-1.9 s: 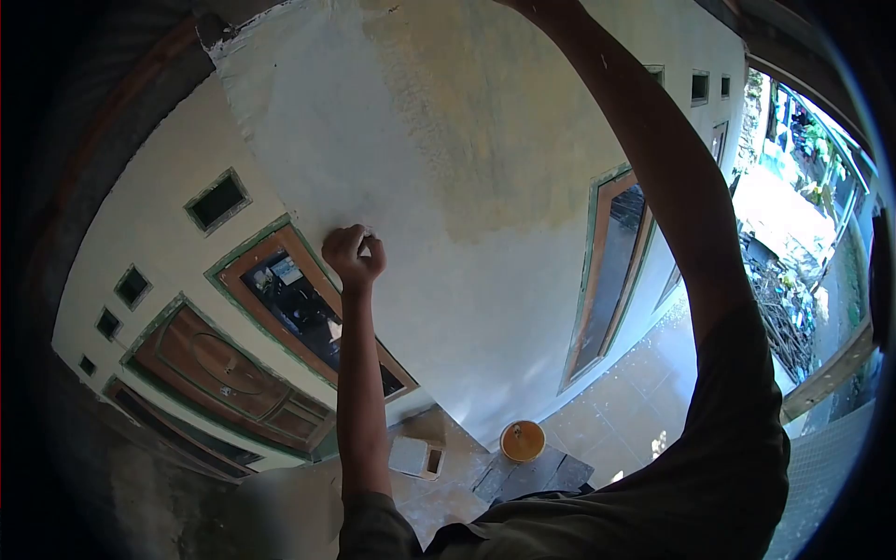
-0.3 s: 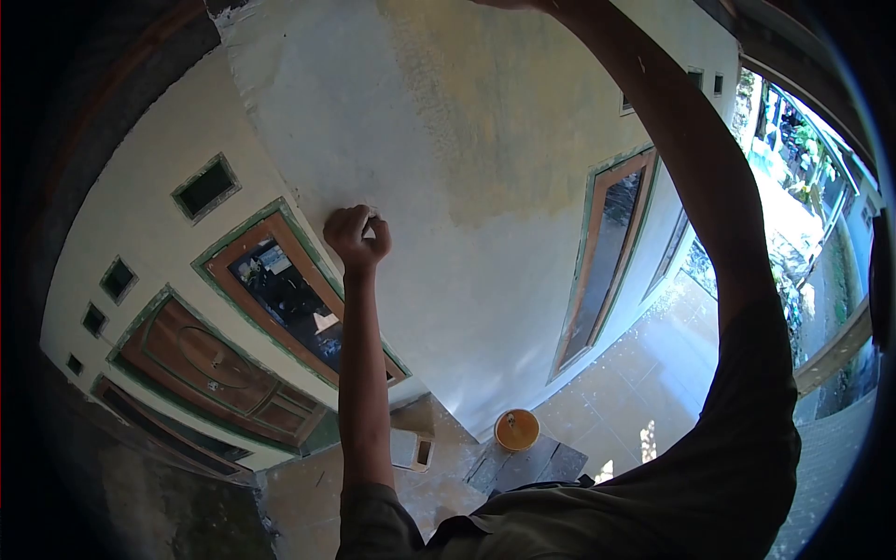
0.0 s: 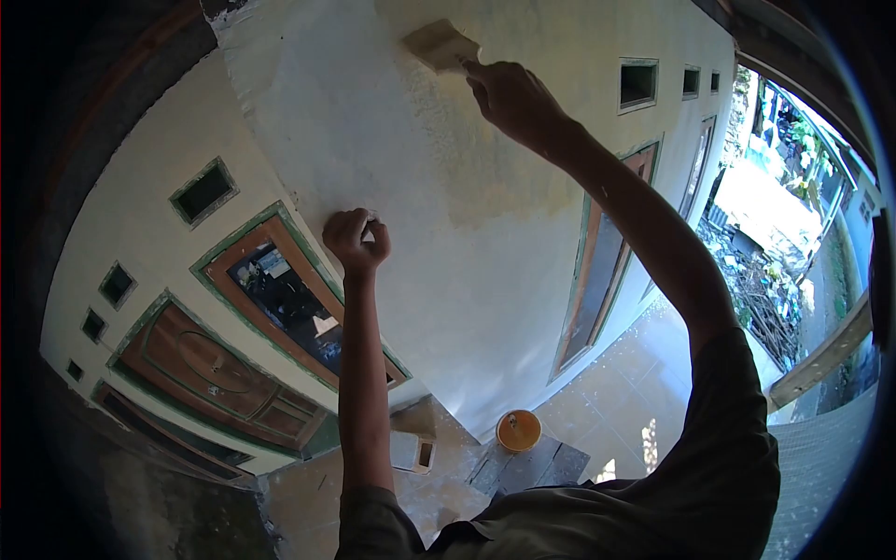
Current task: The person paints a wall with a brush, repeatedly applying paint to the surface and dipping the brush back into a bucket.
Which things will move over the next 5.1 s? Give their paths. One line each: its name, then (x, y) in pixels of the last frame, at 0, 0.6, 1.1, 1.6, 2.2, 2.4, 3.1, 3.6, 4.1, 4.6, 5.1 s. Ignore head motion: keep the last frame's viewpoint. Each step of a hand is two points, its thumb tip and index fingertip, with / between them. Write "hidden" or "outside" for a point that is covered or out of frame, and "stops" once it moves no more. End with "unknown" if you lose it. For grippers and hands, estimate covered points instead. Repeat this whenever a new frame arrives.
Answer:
wide wooden-handled paintbrush: (448, 49) (488, 248) (493, 291) (536, 407) (532, 430) (530, 424) (523, 432) (522, 430) (522, 431) (523, 434) (530, 437)
left hand: (369, 217)/(372, 225) (368, 219)/(372, 226) (367, 221)/(371, 227) (366, 229)/(368, 232) (454, 339)/(463, 328) stops
right hand: (474, 82)/(469, 66) (514, 266)/(513, 256) (510, 319)/(516, 314) (543, 420)/(550, 417) (537, 441)/(540, 441) (534, 438)/(535, 435) (514, 441)/(520, 439) (512, 437)/(520, 436) (512, 437)/(517, 440) (531, 447)/(534, 443) (537, 457)/(538, 454)

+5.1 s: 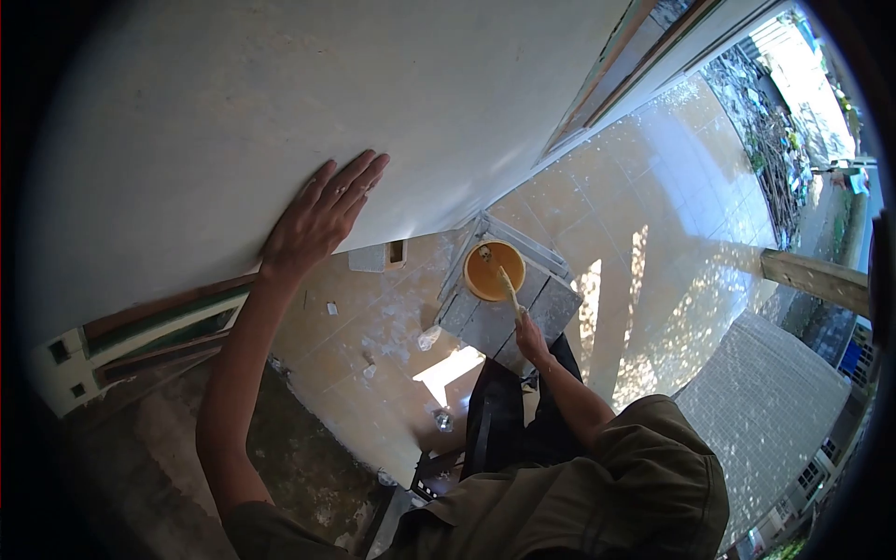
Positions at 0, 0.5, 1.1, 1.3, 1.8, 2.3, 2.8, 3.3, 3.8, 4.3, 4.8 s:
wide wooden-handled paintbrush: (510, 287) (510, 289) (513, 294) (515, 292) (516, 304) hidden hidden hidden hidden hidden hidden
right hand: (518, 320)/(519, 312) (522, 321)/(523, 319) (525, 323)/(528, 322) (524, 318)/(527, 318) (538, 337)/(546, 330) unknown

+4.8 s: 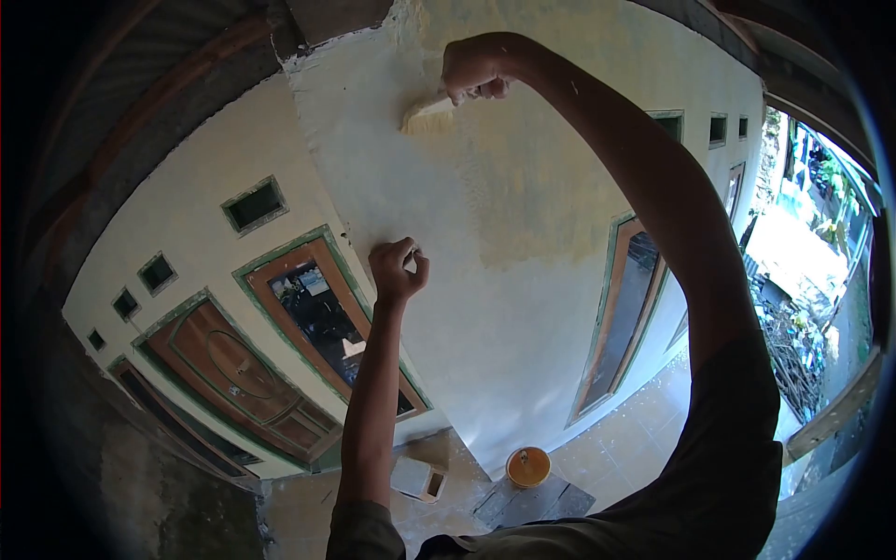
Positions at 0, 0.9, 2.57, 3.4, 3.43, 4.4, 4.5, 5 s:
wide wooden-handled paintbrush: (433, 112) (465, 193) hidden (475, 254) (470, 243) (424, 8) outside outside
right hand: (462, 97)/(469, 96) (496, 235)/(485, 209) unknown

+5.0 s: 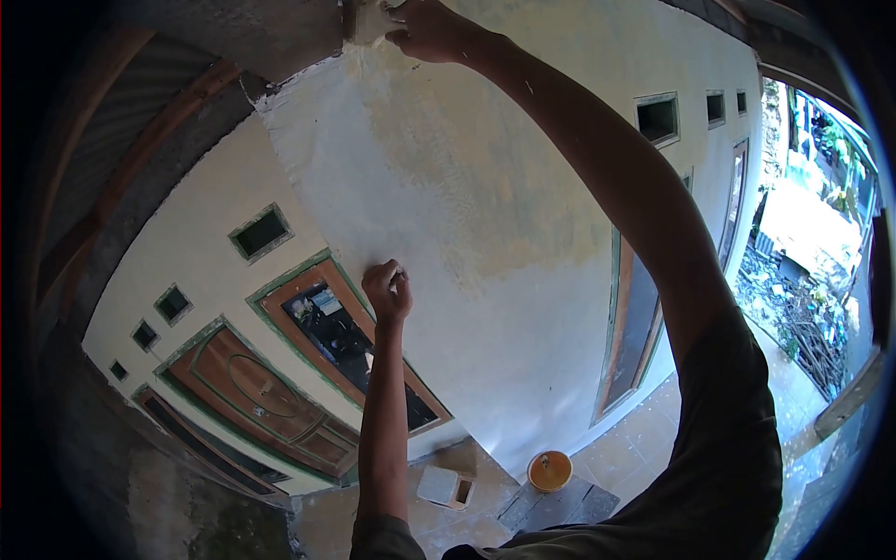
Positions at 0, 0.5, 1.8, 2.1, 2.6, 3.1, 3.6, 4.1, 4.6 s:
wide wooden-handled paintbrush: (371, 21) (366, 17) (409, 138) (476, 275) (474, 202) (496, 210) (517, 218) (531, 222) hidden
right hand: (395, 39)/(395, 20) (401, 22)/(403, 15) (446, 180)/(434, 153) (509, 303)/(498, 286) (499, 194)/(489, 182) (484, 80)/(485, 66) (540, 253)/(530, 229) (558, 218)/(544, 209) (480, 17)/(492, 9)

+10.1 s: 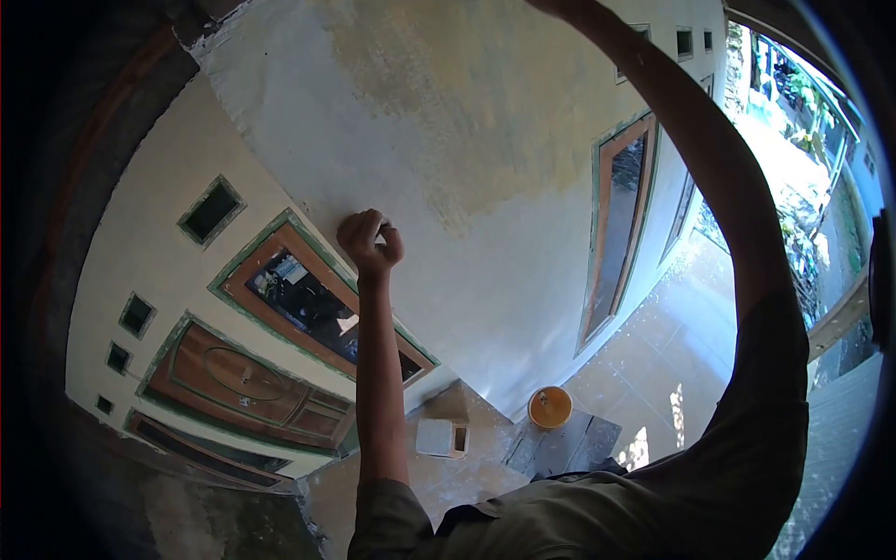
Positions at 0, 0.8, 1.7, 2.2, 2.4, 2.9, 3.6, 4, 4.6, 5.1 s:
wide wooden-handled paintbrush: hidden (586, 370) (559, 402) (553, 411) (552, 408) (551, 410) (556, 411) (565, 418) stops
left hand: (382, 225)/(381, 231) (386, 226)/(383, 228) (469, 337)/(482, 328) stops
right hand: outside (594, 376)/(603, 384) (554, 411)/(555, 413) (545, 418)/(548, 418) (545, 417)/(549, 417) (542, 422)/(547, 425) (553, 420)/(559, 417) (572, 435)/(574, 432) (575, 432)/(577, 432) (579, 431)/(582, 433)

